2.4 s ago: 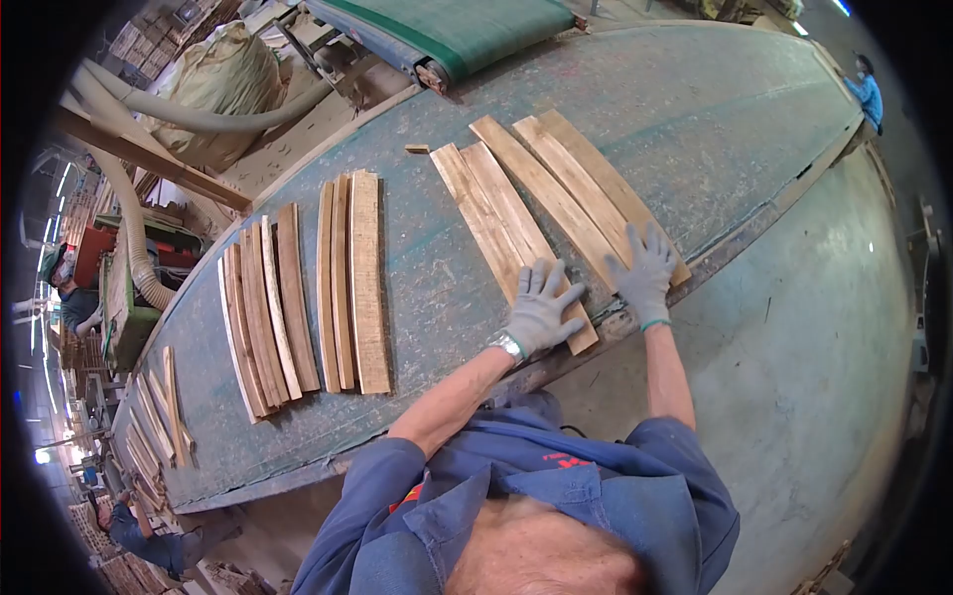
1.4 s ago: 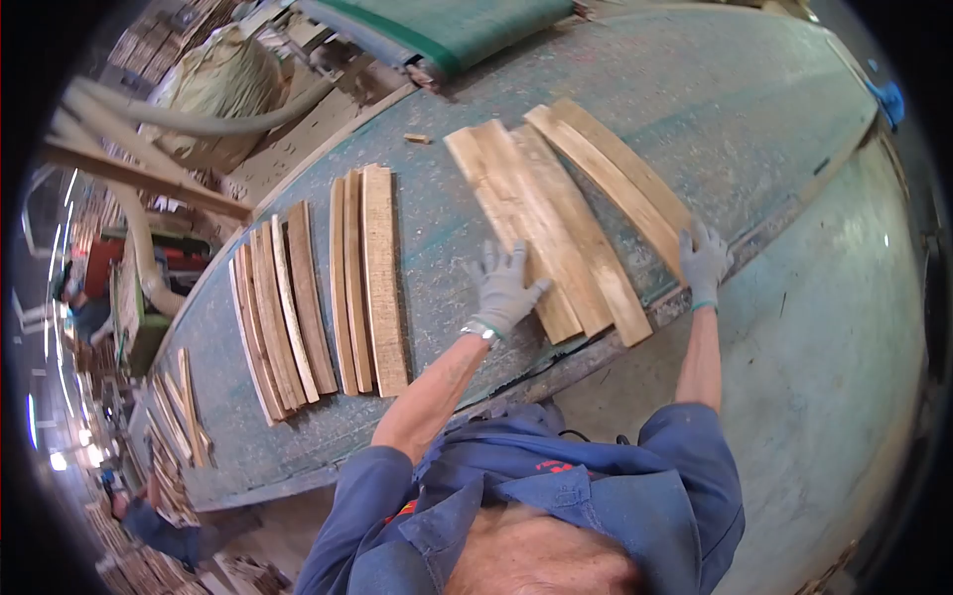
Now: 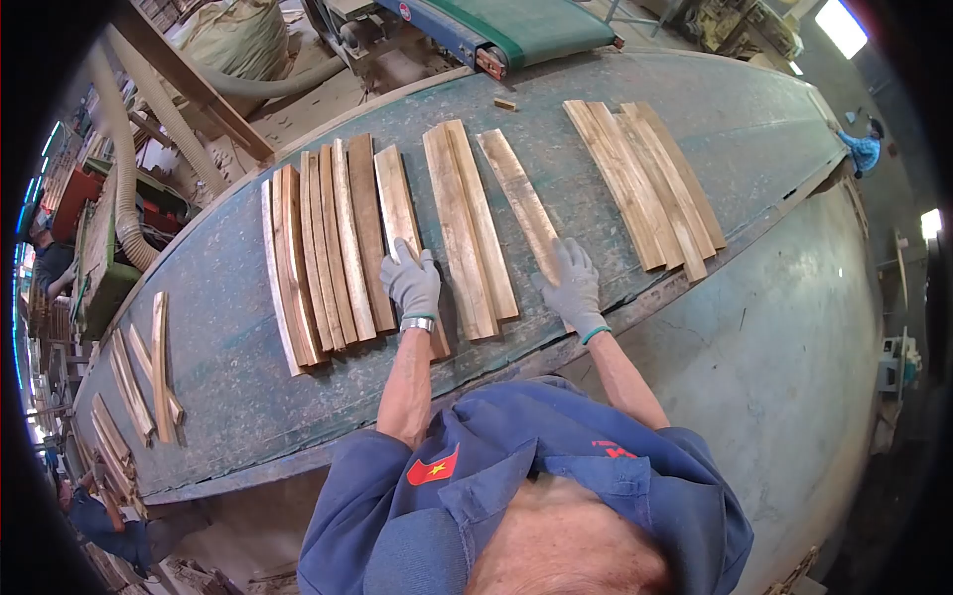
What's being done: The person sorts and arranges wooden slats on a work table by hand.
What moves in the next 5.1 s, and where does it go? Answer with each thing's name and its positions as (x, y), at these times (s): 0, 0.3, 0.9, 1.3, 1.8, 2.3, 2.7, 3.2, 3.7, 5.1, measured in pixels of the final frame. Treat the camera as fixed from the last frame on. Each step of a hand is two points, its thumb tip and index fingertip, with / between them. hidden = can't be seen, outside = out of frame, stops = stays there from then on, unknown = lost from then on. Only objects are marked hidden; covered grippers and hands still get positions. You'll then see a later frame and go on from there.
wide pale wooden slat: (524, 208) (547, 195) (568, 205) (568, 205) hidden hidden hidden hidden hidden hidden
light brown wooden slat: (482, 219) (480, 218) (504, 203) (498, 214) hidden hidden hidden hidden hidden hidden
pale wooden slat: (408, 245) (405, 249) (390, 244) (464, 243) (541, 234) stops
dark brown wooden slat: (369, 231) (369, 231) (369, 231) (369, 231) (369, 231) (371, 230) (380, 228) (435, 283) (380, 218) (446, 240)
pale mottled wooden slat: (350, 238) (350, 238) (350, 238) (350, 238) (321, 236) (343, 237) (309, 254) (302, 301) (302, 295) (326, 286)
left hand: (428, 252)/(396, 242) (481, 269)/(451, 238) (438, 268)/(403, 249) (485, 267)/(469, 245) (331, 276)/(297, 260) (359, 280)/(332, 254) (320, 301)/(298, 274) (320, 350)/(297, 323) (320, 349)/(298, 323) (367, 328)/(340, 297)
right hand: (543, 276)/(554, 243) (547, 259)/(551, 232) (527, 281)/(532, 250) (488, 273)/(500, 237) (501, 257)/(516, 228) (374, 297)/(381, 259) (387, 292)/(398, 252) (477, 378)/(467, 350) (407, 291)/(408, 259) (459, 334)/(464, 302)

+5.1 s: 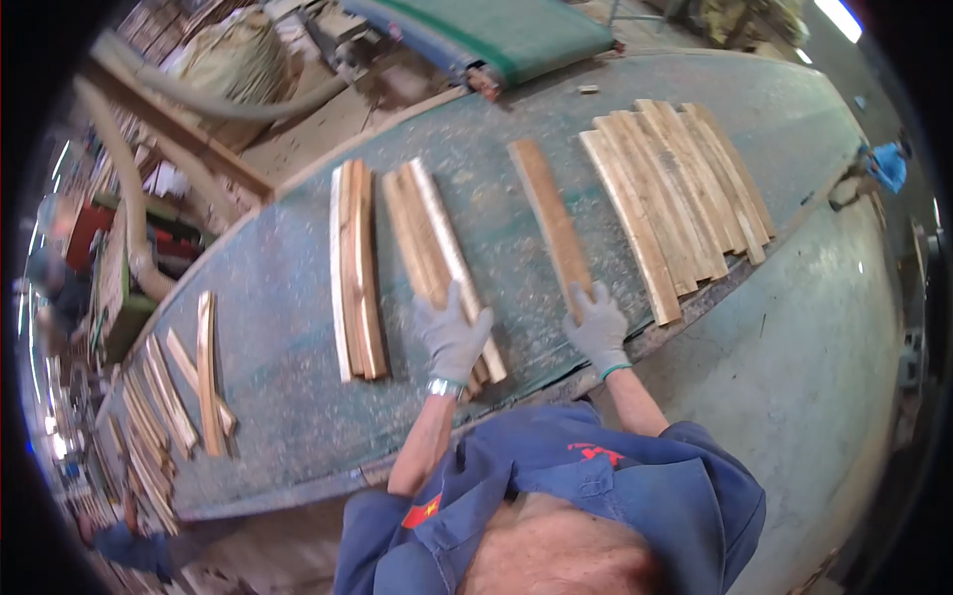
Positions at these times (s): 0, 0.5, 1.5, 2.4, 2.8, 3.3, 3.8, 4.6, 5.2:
dark brown wooden slat: (554, 226) (607, 233) (607, 233) (607, 233) (607, 233) (607, 233) (607, 233) (607, 233) hidden
pale mottled wooden slat: (454, 265) (488, 251) (521, 273) (496, 276) (469, 306) (469, 306) (469, 306) (469, 306) hidden
brown wooden slat: hidden (479, 252) (483, 249) (472, 249) (458, 262) (382, 349) (382, 349) (382, 349) hidden
pair of knotty wooden slats: (424, 260) (453, 257) (447, 263) (427, 279) (408, 295) (397, 291) (445, 293) (445, 293) hidden
orange-brown wooden slat: (366, 268) (366, 268) (366, 268) (366, 268) (363, 254) (365, 303) (408, 309) (463, 277) hidden
brown wooden slat: (353, 268) (353, 268) (353, 268) (353, 268) (350, 257) (344, 297) (381, 322) (396, 326) hidden
white-edged wooden slat: (337, 272) (337, 272) (337, 272) (337, 272) (343, 255) (343, 293) (386, 322) (372, 319) (445, 279)
left hand: (485, 314)/(452, 282) (514, 299)/(478, 263) (493, 288)/(457, 263) (476, 295)/(453, 267) (372, 310)/(334, 285) (351, 357)/(323, 335) (401, 387)/(365, 361) (379, 377)/(357, 359) (222, 410)/(192, 413)
right hand: (572, 317)/(577, 285) (534, 317)/(536, 289) (572, 319)/(568, 298) (545, 325)/(547, 302) (502, 330)/(498, 302) (409, 361)/(402, 335) (395, 358)/(409, 326) (421, 333)/(440, 300) (425, 343)/(432, 316)

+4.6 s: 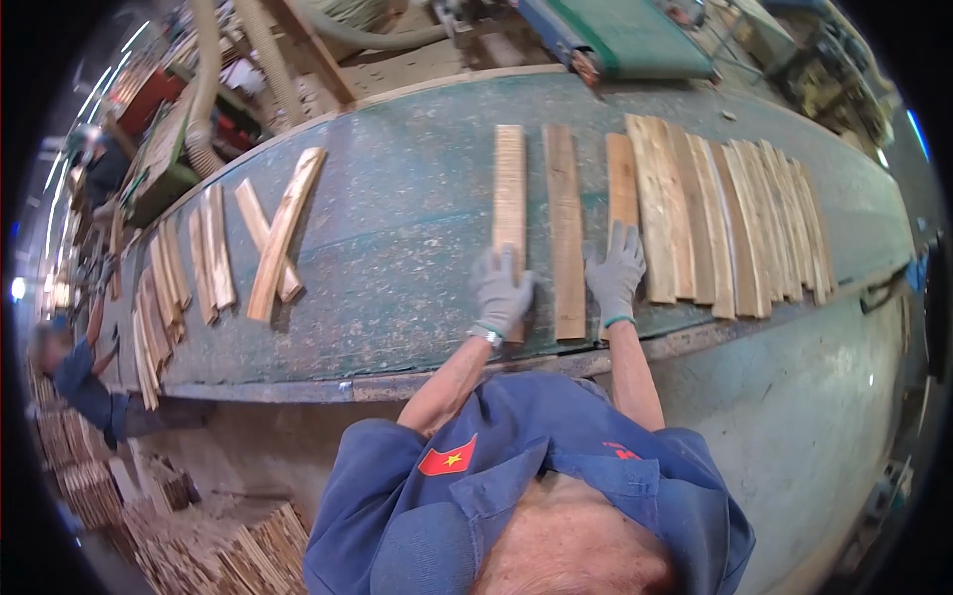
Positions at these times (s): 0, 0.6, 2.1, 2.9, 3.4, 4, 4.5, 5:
white-edged wooden slat: (509, 226) (588, 215) hidden hidden hidden hidden hidden hidden
golden wooden slat: (284, 232) (278, 231) (470, 231) (524, 238) (524, 238) (524, 238) (524, 238) hidden
pale wooden slat: (265, 241) (265, 241) (432, 229) (482, 242) (482, 242) (482, 242) (482, 242) hidden
reddish wooden slat: hidden (205, 256) (205, 256) (207, 261) (230, 241) (237, 235) (268, 249) hidden
glossy wooden slat: hidden (207, 255) (207, 255) (207, 255) (205, 247) (241, 264) (294, 259) hidden
tan wooden slat: hidden (199, 270) (199, 270) (199, 270) (199, 270) (205, 266) (280, 250) (440, 219)
left hand: (527, 275)/(508, 250) (291, 270)/(248, 266) (450, 291)/(431, 271) (247, 295)/(256, 289) (228, 281)/(211, 268) (212, 272)/(204, 269) (286, 271)/(282, 252) (300, 269)/(302, 242)
right hand: (590, 245)/(618, 221) (577, 258)/(593, 236) (477, 336)/(485, 307) (306, 340)/(312, 310) (281, 288)/(274, 264) (283, 285)/(279, 261) (289, 307)/(311, 282) (438, 277)/(469, 260)

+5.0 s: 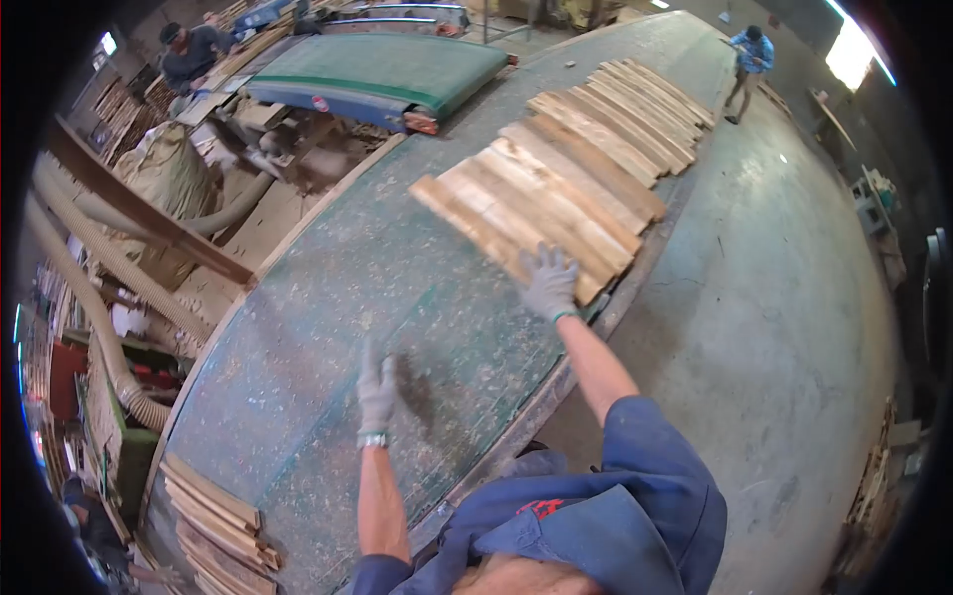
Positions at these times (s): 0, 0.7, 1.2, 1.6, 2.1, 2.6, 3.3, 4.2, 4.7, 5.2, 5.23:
dull tan wooden slat: hidden (205, 496) (209, 478) (291, 442) (331, 446) (335, 442) (344, 432) hidden hidden hidden hidden
bright mottled wooden slat: hidden (200, 504) (208, 488) (297, 445) (360, 413) (391, 381) (391, 381) hidden hidden hidden hidden
glossy knotty wooden slat: hidden hidden (210, 510) (283, 471) (317, 482) (315, 466) (322, 443) hidden hidden hidden hidden
bunch of brown wooden slats: hidden (221, 531) (225, 516) (283, 486) (270, 497) (274, 500) (254, 496) (299, 465) (295, 480) stops
dark rough wooden slat: hidden hidden (229, 558) (229, 558) (229, 558) (229, 558) (229, 558) (229, 558) (221, 559) (218, 527) (218, 527)
left hand: (389, 362)/(369, 339) (219, 530)/(208, 537) (245, 511)/(226, 513) (328, 504)/(292, 488) (311, 497)/(271, 484) (330, 493)/(303, 467) (285, 516)/(256, 503) (232, 594)/outside (224, 575)/(210, 577) (236, 577)/(218, 575) (237, 577)/(219, 575)
right hand: (515, 279)/(526, 250) (313, 477)/(300, 458) (256, 506)/(250, 487) (356, 490)/(357, 479) (427, 481)/(423, 468) (385, 475)/(385, 449) (372, 501)/(357, 478) (331, 503)/(317, 482) (260, 587)/(242, 573) (263, 562)/(244, 546) (262, 562)/(244, 547)

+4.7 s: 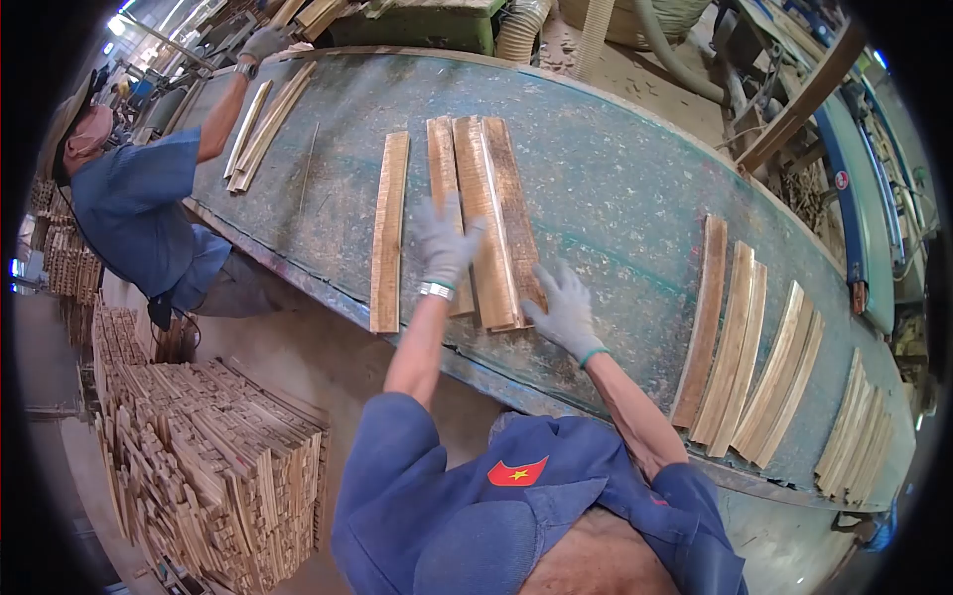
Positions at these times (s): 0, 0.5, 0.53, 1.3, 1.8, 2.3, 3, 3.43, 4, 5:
dark rough wooden slat: (515, 216) (575, 209) (577, 211) (603, 236) (603, 236) (601, 240) (623, 284) (627, 302) (639, 310) hidden
shiny pale wooden slat: hidden (481, 214) (481, 214) (522, 249) (534, 247) (537, 248) (593, 282) (609, 284) (618, 291) hidden
pair of brown wooden slats: (468, 216) (443, 207) (446, 208) (467, 223) (464, 223) (481, 228) (562, 250) (580, 269) (581, 264) hidden
golden wooden slat: (389, 231) (389, 231) (389, 231) (389, 231) (389, 231) (389, 231) (389, 231) (388, 217) (539, 245) hidden
left hand: (481, 222)/(449, 192) (472, 237)/(445, 200) (478, 241)/(451, 203) (489, 267)/(474, 226) (487, 257)/(467, 228) (507, 265)/(490, 235) (572, 296)/(568, 266) (409, 230)/(381, 211) (546, 254)/(526, 228) (280, 188)/(277, 164)
right hand: (527, 304)/(537, 268) (565, 295)/(581, 264) (565, 295)/(581, 264) (490, 288)/(502, 256) (547, 258)/(564, 234) (605, 274)/(612, 261) (599, 330)/(627, 315) (529, 347)/(558, 309) (540, 342)/(569, 307) (464, 275)/(481, 248)

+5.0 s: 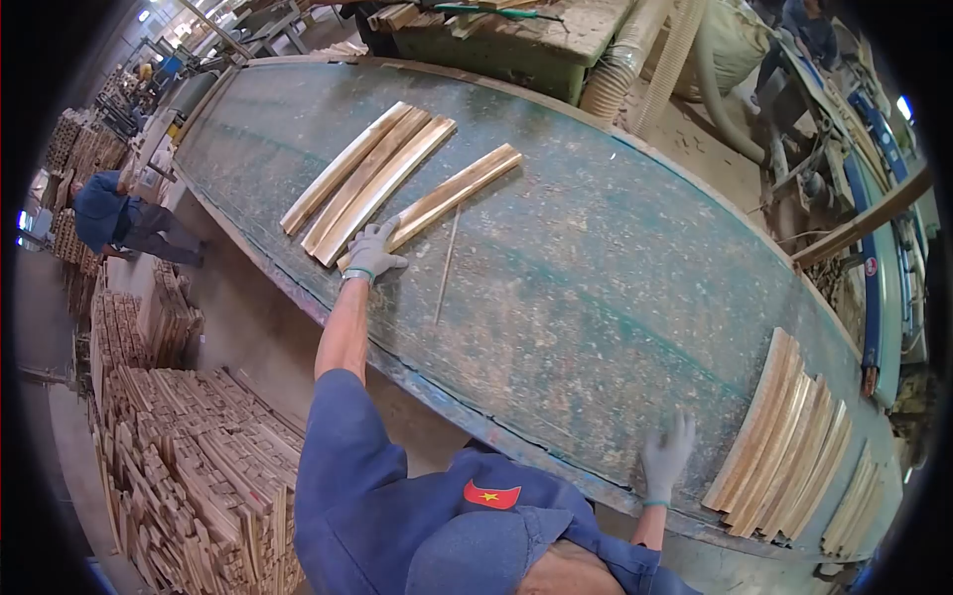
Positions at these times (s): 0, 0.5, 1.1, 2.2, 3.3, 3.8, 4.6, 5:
knotty golden wooden slat: (435, 205) (503, 245) (569, 246) hidden hidden hidden hidden hidden
bunch of white-edged wooden slats: (368, 181) (368, 181) (372, 180) (691, 362) (697, 367) (701, 368) (741, 390) (741, 390)
left hand: (402, 264)/(393, 224) (407, 215)/(388, 180) (354, 174)/(328, 160) (706, 345)/(707, 310) (723, 362)/(730, 342) (723, 363)/(730, 346) (619, 314)/(643, 303) (432, 123)/(442, 116)
right hand: (656, 432)/(679, 411) (509, 269)/(542, 246) (547, 289)/(556, 253) (725, 541)/(716, 536) (632, 471)/(627, 464) (634, 500)/(632, 487) (503, 345)/(508, 374) (481, 324)/(495, 347)

